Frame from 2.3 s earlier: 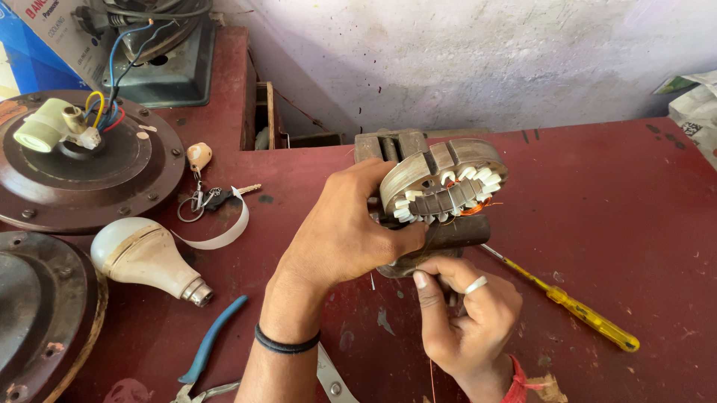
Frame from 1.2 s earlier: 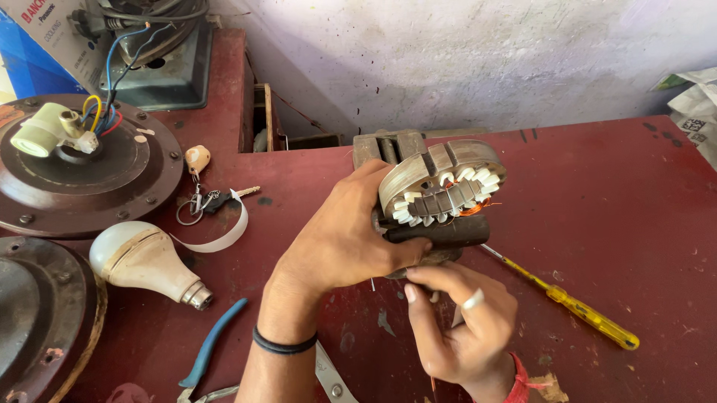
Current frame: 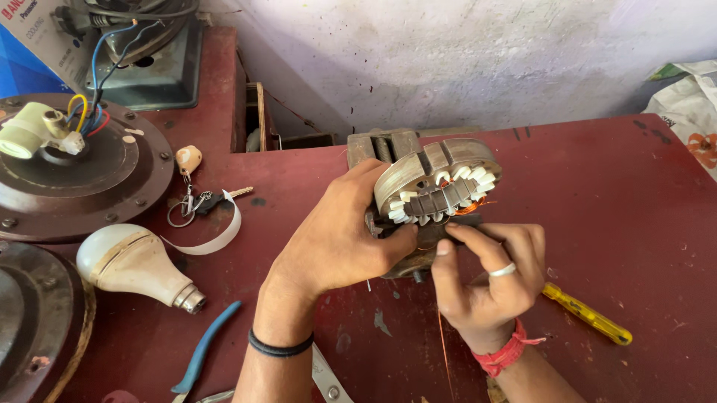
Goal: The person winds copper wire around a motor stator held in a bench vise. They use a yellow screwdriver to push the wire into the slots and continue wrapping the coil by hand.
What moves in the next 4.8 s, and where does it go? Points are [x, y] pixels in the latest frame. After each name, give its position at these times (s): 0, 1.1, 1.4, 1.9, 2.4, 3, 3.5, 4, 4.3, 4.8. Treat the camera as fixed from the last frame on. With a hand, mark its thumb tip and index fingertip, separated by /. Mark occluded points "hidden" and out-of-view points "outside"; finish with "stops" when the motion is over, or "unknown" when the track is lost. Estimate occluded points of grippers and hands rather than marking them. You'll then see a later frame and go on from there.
thin copper wire: [440, 330] [449, 353] [429, 336] [443, 309] [437, 279] [413, 300] [416, 301] [422, 299] [429, 302] [435, 302]
left hand: [411, 231]/[414, 194] [408, 228]/[428, 166] [403, 231]/[426, 148] [327, 169]/[339, 139] [408, 249]/[386, 270] [362, 178]/[415, 154] [370, 169]/[418, 174] [372, 165]/[422, 174] stops
right hand: [449, 241]/[455, 226] [487, 263]/[488, 255] [447, 256]/[444, 242] [377, 390]/[376, 383] [420, 320]/[421, 319] [435, 251]/[448, 235] [436, 250]/[453, 233] [442, 246]/[452, 235] [452, 243]/[461, 234] [463, 242]/[473, 237]

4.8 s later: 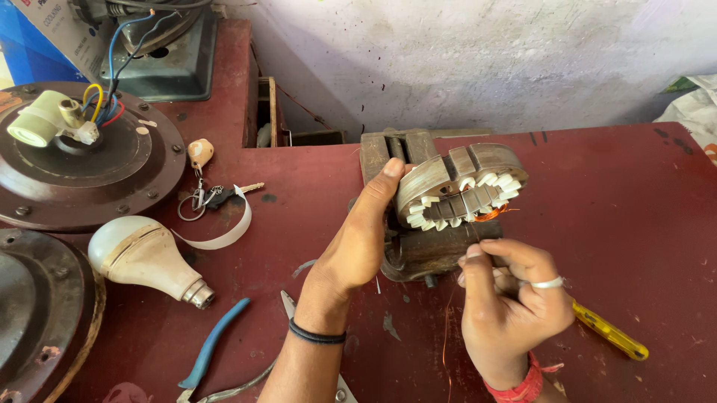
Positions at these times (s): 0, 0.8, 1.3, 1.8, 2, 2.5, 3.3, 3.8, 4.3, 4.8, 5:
thin copper wire: [448, 308] [427, 314] [440, 280] [447, 358] [462, 364] [453, 260] [450, 324] [445, 318] [427, 317] [433, 329] [441, 332]
left hand: [390, 160]/[439, 175] [443, 223]/[434, 165] [407, 295]/[379, 308] [431, 326]/[406, 349] [433, 288]/[427, 312] [388, 261]/[370, 272] [390, 143]/[433, 192] [386, 145]/[420, 191] [379, 151]/[414, 194] [376, 163]/[407, 193] [381, 196]/[408, 183]
right hand: [478, 248]/[490, 243] [454, 278]/[455, 263] [459, 269]/[459, 255] [458, 243]/[465, 248] [462, 244]/[474, 239] [461, 260]/[458, 272] [444, 254]/[447, 249] [435, 253]/[430, 241] [437, 263]/[428, 283] [431, 277]/[432, 305] [439, 285]/[441, 310]

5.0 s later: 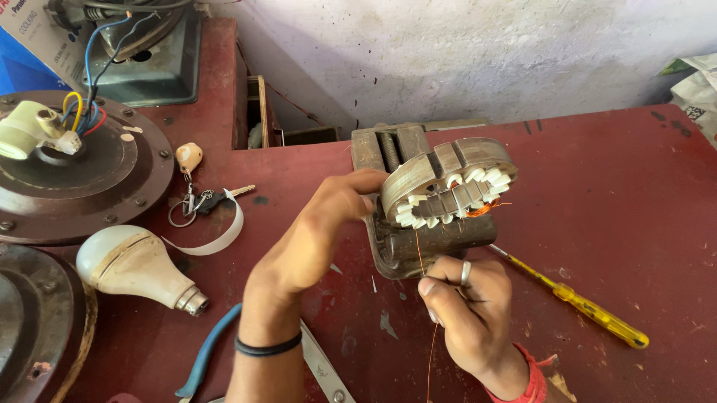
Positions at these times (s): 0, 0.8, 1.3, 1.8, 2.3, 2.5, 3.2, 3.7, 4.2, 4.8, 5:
thin copper wire: [434, 330] [420, 292] [410, 294] [413, 290] [427, 300] [445, 353] [476, 233] [479, 357] [467, 332] [448, 338] [453, 345]
left hand: [366, 194]/[395, 179] [446, 236]/[432, 185] [403, 242]/[411, 194] [375, 223]/[416, 197] [433, 246]/[419, 187] [438, 242]/[426, 176] [450, 247]/[432, 176] [444, 251]/[438, 190] stops
right hand: [430, 282]/[434, 307] [423, 311]/[439, 323] [421, 335]/[440, 343] [422, 319]/[442, 329] [435, 333]/[455, 335] [453, 311]/[464, 320] [506, 238]/[490, 246] [491, 233]/[478, 249] [463, 338]/[457, 341] [539, 330]/[532, 303] [450, 257]/[448, 245]

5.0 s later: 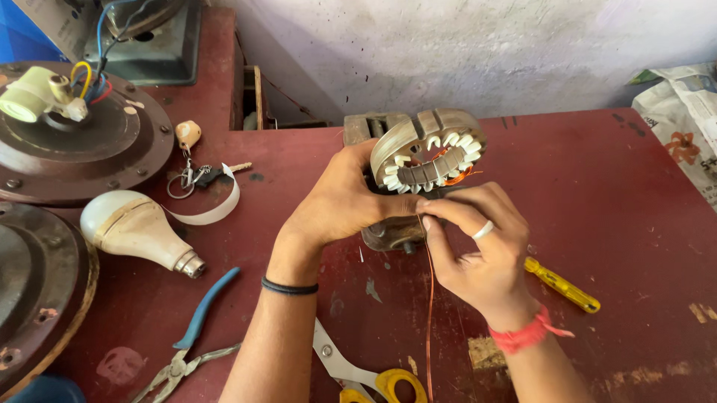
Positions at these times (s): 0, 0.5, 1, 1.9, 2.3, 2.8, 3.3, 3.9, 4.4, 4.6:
thin copper wire: [431, 291] [430, 289] [429, 290] [428, 291] [449, 300] [480, 224] [439, 304] [444, 311] [451, 266] [450, 268]
right hand: [431, 217]/[430, 203] [443, 185]/[478, 182] [448, 190]/[477, 180] [443, 210]/[455, 208] [411, 221]/[420, 210] [458, 203]/[467, 200] [442, 186]/[453, 181] [441, 193]/[458, 197] [438, 200]/[447, 190] [433, 201]/[446, 190]

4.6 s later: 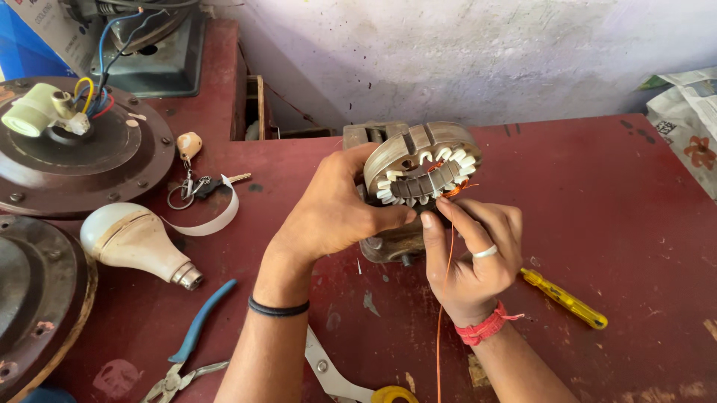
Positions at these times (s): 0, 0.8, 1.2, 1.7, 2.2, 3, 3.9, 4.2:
thin copper wire: [446, 280] [433, 284] [441, 284] [421, 297] [399, 290] [414, 291] [400, 292] [411, 303]
left hand: [408, 218]/[406, 170] [415, 212]/[418, 169] [440, 240]/[430, 163] [429, 224]/[424, 160] [405, 195]/[413, 162] [401, 199]/[426, 167] [411, 207]/[417, 160] [403, 207]/[421, 171]
right hand: [430, 210]/[441, 200] [423, 214]/[434, 206] [424, 219]/[432, 212] [419, 222]/[424, 212] [420, 217]/[433, 206] [406, 222]/[416, 206] [411, 227]/[424, 213] [405, 224]/[413, 222]

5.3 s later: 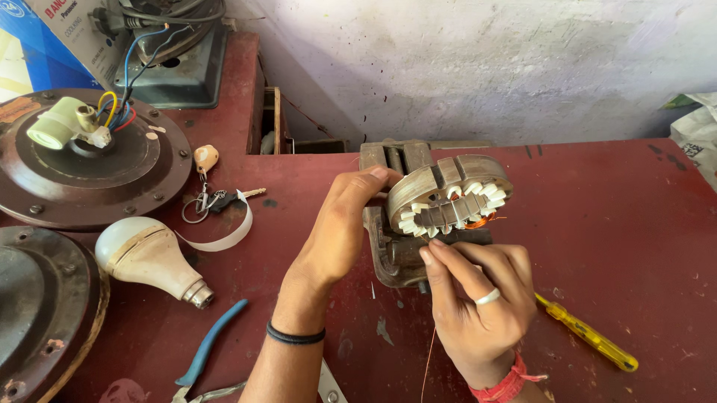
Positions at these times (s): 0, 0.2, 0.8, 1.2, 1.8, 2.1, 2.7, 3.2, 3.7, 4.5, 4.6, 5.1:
thin copper wire: [432, 336] [431, 336] [433, 337] [430, 322] [429, 342] [431, 350] [433, 354] [426, 279] [431, 320] [426, 323] [423, 326] [422, 319]
left hand: [374, 173]/[410, 187] [376, 171]/[406, 191] [377, 192]/[396, 181] [376, 180]/[405, 185] [390, 236]/[418, 208] [438, 262]/[429, 196] [431, 246]/[427, 203] [434, 239]/[426, 196] [419, 239]/[424, 193] [422, 244]/[428, 190] [427, 244]/[428, 190] [426, 244]/[426, 195]
right hand: [427, 250]/[435, 241] [423, 252]/[430, 241] [426, 250]/[439, 239] [431, 252]/[442, 243] [431, 258]/[439, 253] [439, 271]/[444, 267] [435, 276]/[443, 270] [433, 284]/[439, 278] [438, 262]/[450, 250] [433, 241]/[438, 232] [434, 243]/[442, 235] [436, 256]/[439, 242]

